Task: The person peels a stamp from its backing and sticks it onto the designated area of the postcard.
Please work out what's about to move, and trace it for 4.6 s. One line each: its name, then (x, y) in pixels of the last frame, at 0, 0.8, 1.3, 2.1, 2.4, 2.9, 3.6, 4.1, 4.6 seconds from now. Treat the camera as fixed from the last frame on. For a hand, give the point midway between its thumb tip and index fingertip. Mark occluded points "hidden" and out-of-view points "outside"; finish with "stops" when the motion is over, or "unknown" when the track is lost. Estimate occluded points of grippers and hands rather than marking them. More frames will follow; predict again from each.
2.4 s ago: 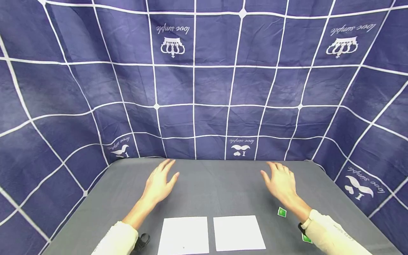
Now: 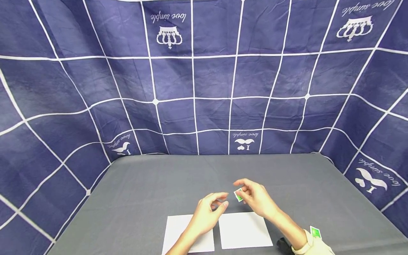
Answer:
green postage stamp: (239, 196) (227, 199) (222, 190) (219, 188) (216, 188) (217, 186) (219, 192) (220, 190) (221, 189)
left hand: (227, 202) (221, 201) (217, 195) stops
right hand: (234, 192) (220, 197) (220, 186) (216, 192) (216, 193) (216, 191) (220, 191) stops

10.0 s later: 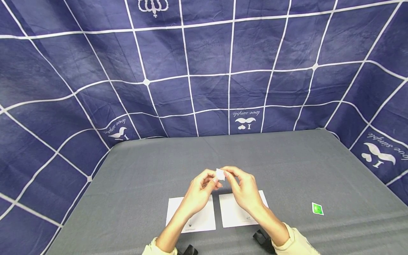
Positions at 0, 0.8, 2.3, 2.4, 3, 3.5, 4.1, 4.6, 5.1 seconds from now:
small white stamp backing paper: hidden (217, 175) (216, 177) (217, 177) (217, 177) (217, 177) (214, 176) (198, 170) (177, 165)
left hand: (217, 182) (216, 182) (213, 184) (213, 184) (213, 184) (212, 183) (210, 183) (194, 177) (174, 172)

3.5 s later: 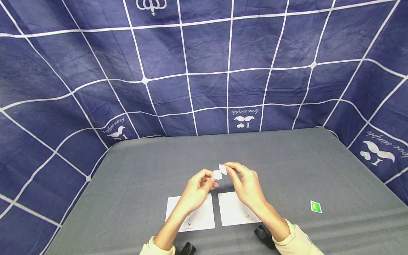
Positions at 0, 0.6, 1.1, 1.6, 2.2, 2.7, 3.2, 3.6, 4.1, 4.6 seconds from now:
small white stamp backing paper: (217, 174) (214, 173) (198, 168) (177, 164) (154, 168) (145, 173) (136, 177) stops
left hand: (212, 181) (210, 181) (194, 176) (174, 171) (150, 174) (139, 180) (129, 183) (123, 185) (132, 167) (187, 171)

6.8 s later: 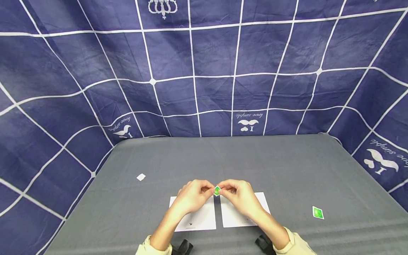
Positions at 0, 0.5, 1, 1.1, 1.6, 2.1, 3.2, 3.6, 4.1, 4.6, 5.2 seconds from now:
green postage stamp: (217, 191) (217, 189) (217, 189) (218, 189) (218, 190) (219, 189) (222, 190) (221, 191) (219, 199) (215, 199) (211, 199)
left hand: (213, 195) (213, 190) (212, 189) (212, 189) (213, 189) (208, 181) (188, 213) (183, 213) (182, 214) unknown
right hand: (215, 193) (217, 192) (216, 190) (216, 190) (217, 191) (217, 188) (221, 191) (219, 192) (217, 199) (213, 201) (208, 202)

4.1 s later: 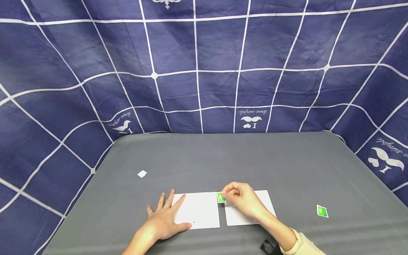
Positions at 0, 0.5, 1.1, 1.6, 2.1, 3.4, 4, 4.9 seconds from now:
green postage stamp: (222, 198) (218, 197) (213, 197) stops
right hand: (220, 197) (216, 199) (210, 200) (209, 199) (210, 199) (210, 199) (211, 197) (209, 192)

